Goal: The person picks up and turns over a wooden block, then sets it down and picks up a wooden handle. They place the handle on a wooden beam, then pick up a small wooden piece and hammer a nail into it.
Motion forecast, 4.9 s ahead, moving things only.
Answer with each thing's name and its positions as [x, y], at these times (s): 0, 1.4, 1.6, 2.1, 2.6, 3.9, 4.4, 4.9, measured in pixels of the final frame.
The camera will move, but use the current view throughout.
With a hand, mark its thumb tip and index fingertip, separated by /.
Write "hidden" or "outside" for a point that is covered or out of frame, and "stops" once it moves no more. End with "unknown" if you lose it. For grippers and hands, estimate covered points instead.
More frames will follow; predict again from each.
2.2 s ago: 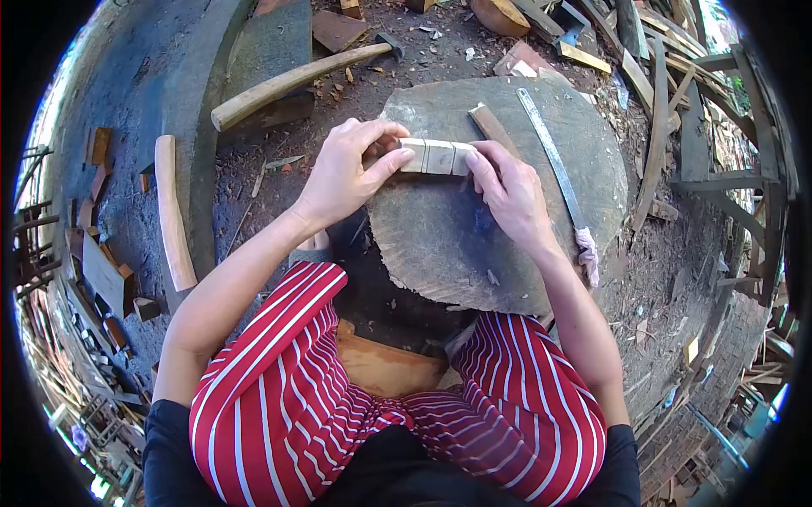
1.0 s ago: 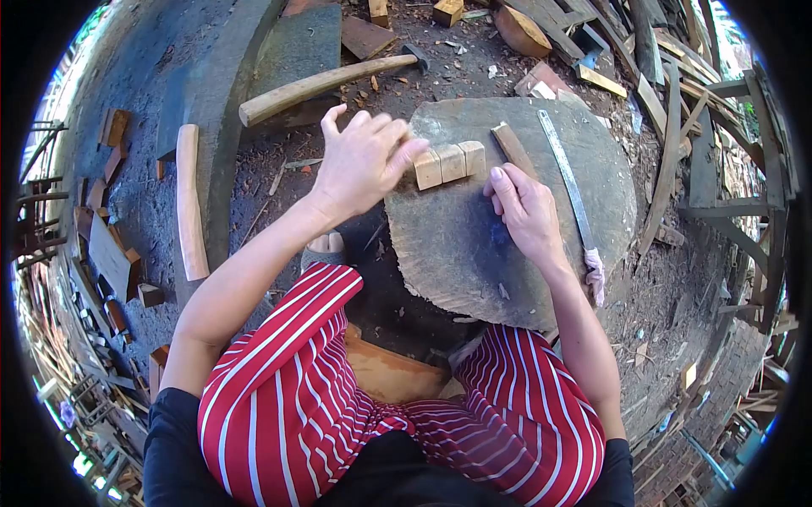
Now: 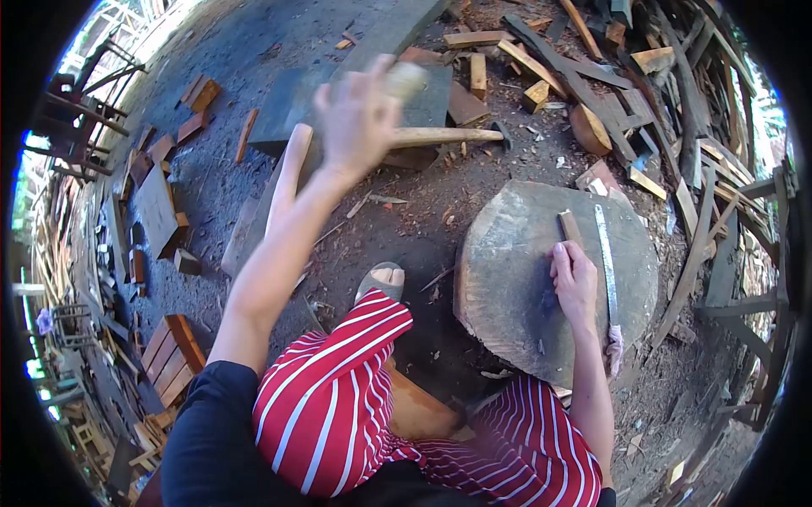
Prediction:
small pale grooved wooden block: [401, 84] [335, 100] stops
pale pinkish wooden handle: [287, 184] [443, 200] [471, 213] [592, 277] [571, 252] [495, 198] [509, 183] [501, 171]
left hand: [392, 99]/[387, 59] [457, 139]/[481, 183] [477, 144]/[507, 202] [537, 304]/[574, 247] [594, 267]/[588, 243] [505, 173]/[499, 170] [525, 179]/[522, 167] [541, 175]/[528, 176]
right hand: [559, 246]/[551, 257] [571, 328]/[573, 326] [567, 332]/[569, 328] [603, 296]/[653, 239] [628, 283]/[649, 242] [567, 298]/[566, 289] stops

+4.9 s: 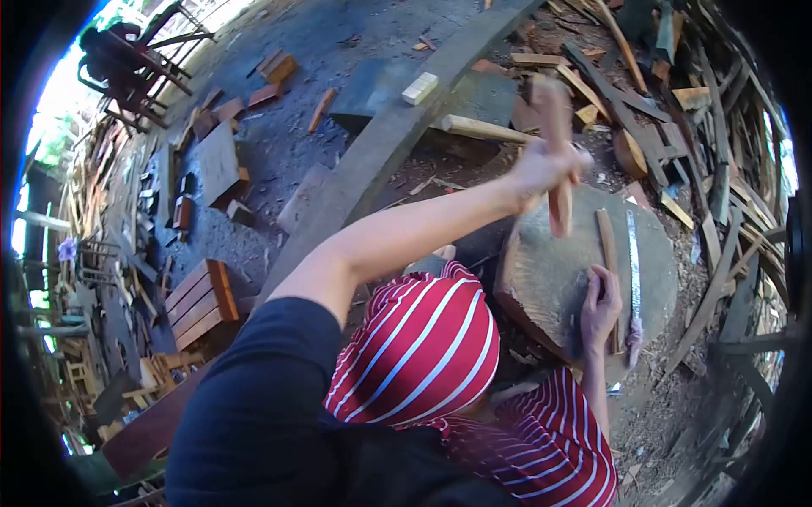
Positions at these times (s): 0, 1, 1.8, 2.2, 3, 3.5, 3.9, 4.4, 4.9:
pale pinkish wooden handle: [557, 155] [450, 174] [417, 179] [407, 160] [396, 160] [361, 143] [376, 146] [375, 147] [371, 156]
left hand: [586, 161]/[577, 162] [415, 148]/[428, 157] [399, 147]/[405, 163] [397, 128]/[403, 143] [359, 109]/[401, 126] [384, 132]/[379, 114] [382, 151]/[374, 129] [382, 165]/[369, 126] [365, 181]/[344, 144]
right hand: [596, 277]/[595, 269] [476, 157]/[449, 153] [498, 187]/[469, 183] [469, 184]/[461, 188] [470, 198]/[441, 216] [485, 203]/[470, 208] [485, 210]/[473, 214] [503, 220]/[491, 224] [520, 232]/[513, 234]

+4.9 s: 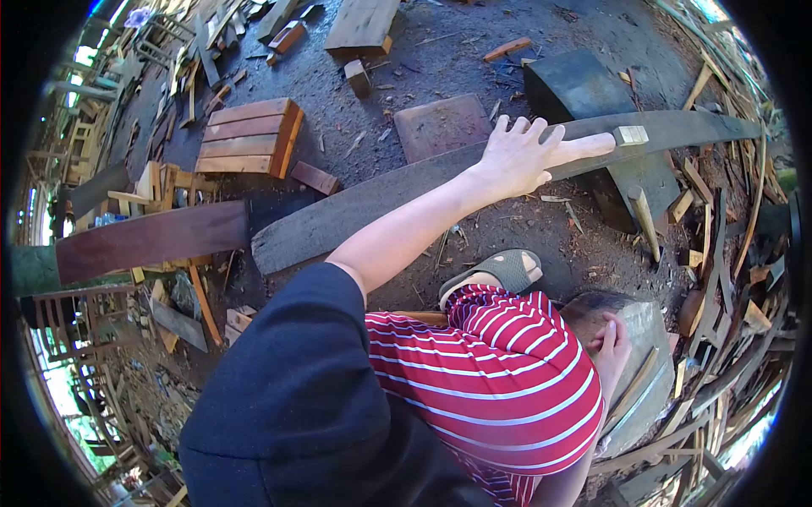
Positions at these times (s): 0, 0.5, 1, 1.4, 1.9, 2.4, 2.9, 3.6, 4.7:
flat reddish-brown wooden piece: [315, 177] [315, 177] [319, 180] [421, 98] [676, 368] [630, 342] [628, 364] [626, 356] [626, 356]
claw hammer with long wooden handle: [646, 223] [646, 223] [646, 223] [646, 223] [646, 223] [646, 223] [646, 223] [646, 223] [710, 372]
left hand: [546, 177]/[557, 129] [360, 132]/[355, 133] [326, 172]/[298, 162] [409, 104]/[410, 87] [666, 357]/[680, 331] [620, 333]/[618, 324] [625, 363]/[630, 342] [654, 322]/[650, 306] [688, 410]/[691, 393]
right hand: [610, 323]/[602, 317] [605, 343]/[614, 327] [607, 341]/[613, 328] [606, 344]/[613, 327] [616, 391]/[627, 384] [600, 416]/[614, 412] [540, 486]/[541, 484] [497, 441]/[502, 441] [647, 497]/[658, 484]

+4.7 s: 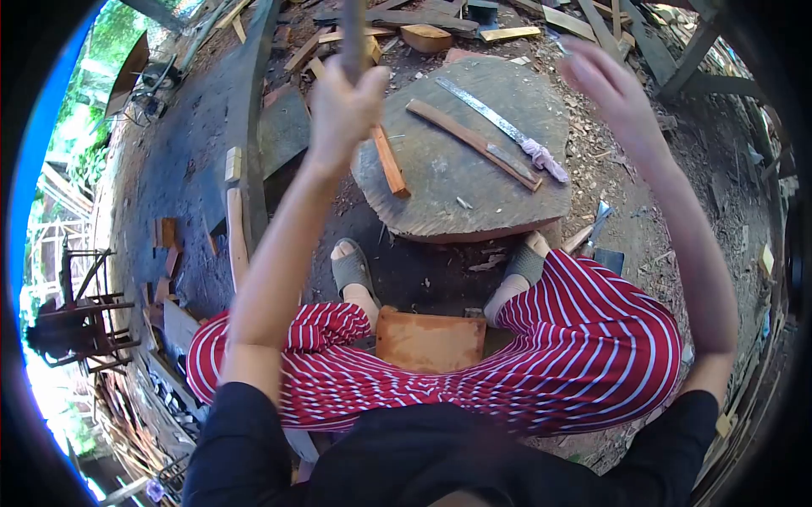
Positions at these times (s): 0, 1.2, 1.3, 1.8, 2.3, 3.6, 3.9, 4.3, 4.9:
flat reddish-brown wooden piece: [388, 161] [389, 163] [395, 166] [393, 155] [366, 158] [376, 133] stops
claw hammer with long wooden handle: [354, 51] [475, 214] [474, 217] [454, 209] [455, 204] [474, 212] [465, 188] [464, 183] [463, 206]
left hand: [385, 71]/[370, 75] [383, 150]/[380, 134] [385, 156]/[381, 139] [403, 179]/[379, 151] [374, 167]/[355, 119] [375, 103]/[370, 88] [365, 104]/[361, 94] [370, 109]/[362, 100] [380, 121]/[372, 108]
right hand: [577, 63]/[560, 47] [456, 207]/[457, 210] [455, 213]/[458, 213] [444, 220]/[449, 186] [441, 208]/[447, 186] [467, 216]/[475, 178] [450, 206]/[461, 164] [450, 201]/[460, 159] [455, 217]/[464, 178]

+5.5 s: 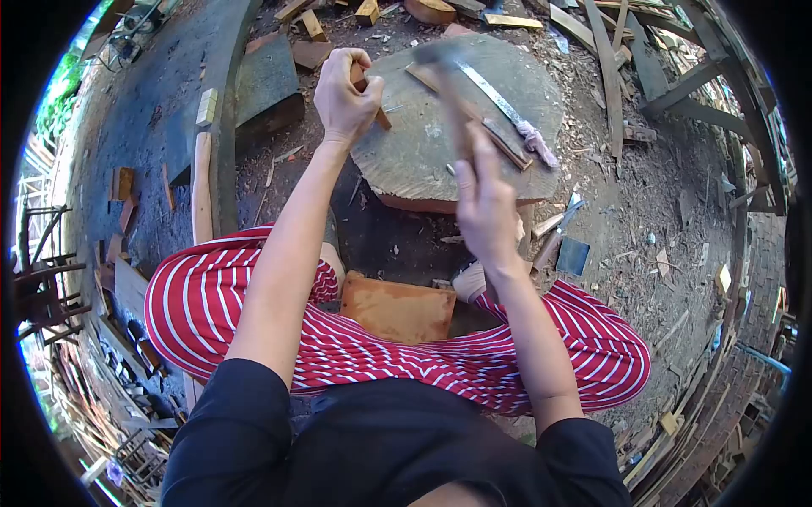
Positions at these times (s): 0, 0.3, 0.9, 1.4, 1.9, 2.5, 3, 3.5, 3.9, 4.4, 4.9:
flat reddish-brown wooden piece: [369, 96] [362, 99] [370, 103] [377, 125] [383, 120] [378, 121] [378, 122] [361, 114] [379, 90] [374, 90] [369, 78]
claw hammer with long wooden handle: [467, 152] [487, 166] [467, 184] [467, 186] [464, 179] [462, 184] [476, 176] [474, 183] [470, 154] [488, 149] [480, 185]
left hand: [373, 75]/[362, 64] [350, 72]/[345, 64] [337, 76]/[336, 80] [374, 134]/[351, 112] [386, 139]/[359, 111] [381, 139]/[358, 113] [380, 143]/[357, 114] [355, 116]/[333, 88] [376, 66]/[361, 36] [369, 66]/[360, 43] [390, 92]/[359, 64]
right hand: [460, 163]/[478, 122] [482, 158]/[491, 136] [462, 179]/[468, 157] [459, 180]/[459, 168] [461, 168]/[452, 166] [457, 163]/[448, 165] [476, 150]/[465, 156] [469, 170]/[464, 162] [462, 164]/[476, 129] [483, 161]/[495, 126] [474, 177]/[481, 156]

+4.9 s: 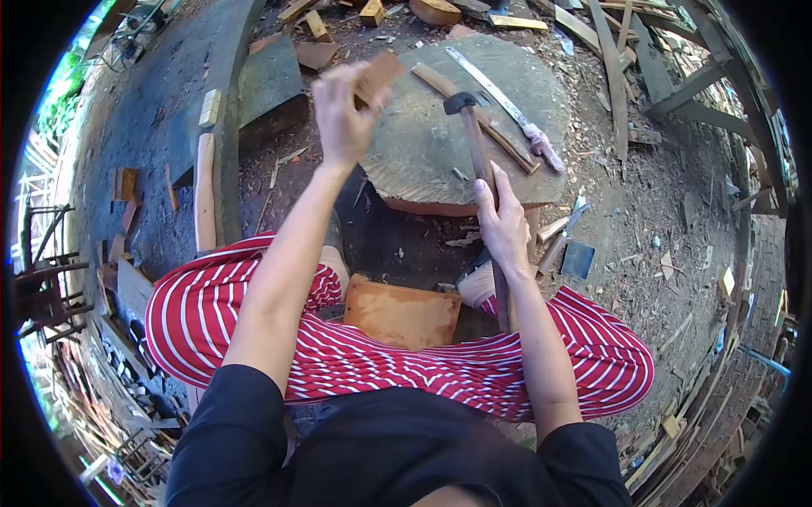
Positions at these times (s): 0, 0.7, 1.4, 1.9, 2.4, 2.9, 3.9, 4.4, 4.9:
flat reddish-brown wooden piece: [374, 80] [392, 108] [382, 76] [384, 74] [382, 74] [381, 88] [370, 110] [374, 87] [377, 111]
claw hammer with long wooden handle: [487, 190] [482, 182] [477, 137] [459, 133] [473, 108] [491, 136] [467, 171] [465, 173] [465, 161]
left hand: [396, 94]/[365, 66] [405, 108]/[377, 78] [393, 90]/[387, 59] [390, 88]/[379, 74] [390, 91]/[378, 52] [395, 83]/[385, 60] [360, 122]/[350, 93] [381, 78]/[361, 47] [368, 137]/[356, 105]
right hand: [481, 182]/[488, 160] [477, 177]/[487, 156] [466, 146]/[482, 104] [449, 126]/[464, 87] [464, 113]/[479, 76] [483, 140]/[496, 104] [462, 173]/[469, 150] [462, 176]/[468, 154] [459, 167]/[469, 139]

